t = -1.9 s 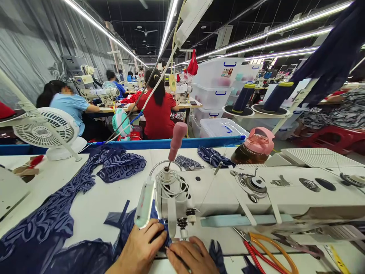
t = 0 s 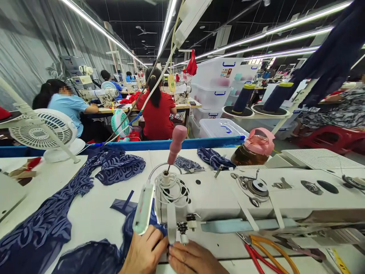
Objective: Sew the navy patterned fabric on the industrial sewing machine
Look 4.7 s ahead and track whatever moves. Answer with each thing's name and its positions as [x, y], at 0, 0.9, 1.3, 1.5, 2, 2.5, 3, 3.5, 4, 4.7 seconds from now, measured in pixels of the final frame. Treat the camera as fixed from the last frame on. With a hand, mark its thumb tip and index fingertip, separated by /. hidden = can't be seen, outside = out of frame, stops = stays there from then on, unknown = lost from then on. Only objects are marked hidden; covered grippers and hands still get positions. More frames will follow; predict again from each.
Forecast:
navy patterned fabric piece: [129, 232] [133, 232] [128, 244] [128, 243] [148, 230] [150, 230] [146, 229] [131, 233] [130, 235] [128, 240]
left hand: [158, 238]/[168, 237] [162, 243]/[167, 237] [156, 237]/[164, 233] [156, 242]/[166, 238] [152, 247]/[161, 243] [159, 257]/[164, 241] [160, 248]/[166, 238] [156, 238]/[163, 233] [162, 241]/[167, 231] [162, 241]/[168, 236]
right hand: [179, 266]/[170, 258] [172, 259]/[171, 260] [170, 255]/[167, 250] [170, 260]/[169, 261] stops

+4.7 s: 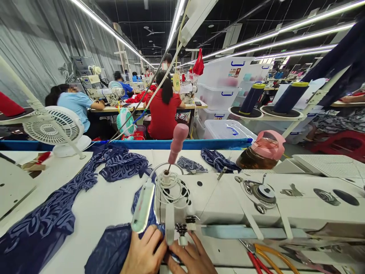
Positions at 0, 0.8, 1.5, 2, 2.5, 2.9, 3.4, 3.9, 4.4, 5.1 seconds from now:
navy patterned fabric piece: [127, 237] [143, 228] [130, 242] [126, 235] [126, 228] [125, 231] [126, 228] [126, 227] [139, 232] [132, 219]
left hand: [160, 241]/[167, 237] [145, 233]/[147, 214] [160, 255]/[167, 245] [159, 253]/[166, 242] [157, 235]/[166, 230] [156, 239]/[168, 234] [155, 237]/[168, 229] [157, 240]/[164, 242] [134, 221]/[142, 214] [156, 226]/[159, 229]
right hand: [170, 257]/[167, 245] [167, 273]/[164, 245] [173, 257]/[168, 255] [173, 256]/[170, 258] [173, 252]/[168, 249] [174, 258]/[167, 252] outside/[167, 246] [178, 237]/[169, 230] [173, 230]/[171, 232] [182, 235]/[177, 238]

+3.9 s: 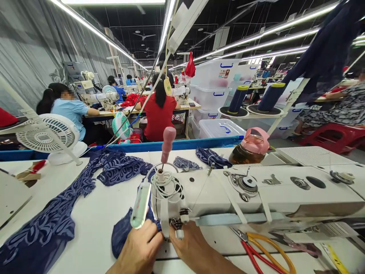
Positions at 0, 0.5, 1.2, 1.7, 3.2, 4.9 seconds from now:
navy patterned fabric piece: [127, 227] [140, 232] [133, 219] [132, 217] [133, 223] [130, 212]
left hand: [156, 236]/[164, 238] [135, 222]/[142, 215] [156, 224]/[159, 227] [155, 226]/[162, 227] [157, 224]/[162, 227] [148, 226]/[163, 222]
right hand: [178, 233]/[168, 227] [172, 227]/[170, 228] [180, 231]/[176, 233] [170, 243]/[166, 238] [174, 242]/[162, 232] [182, 234]/[177, 241]

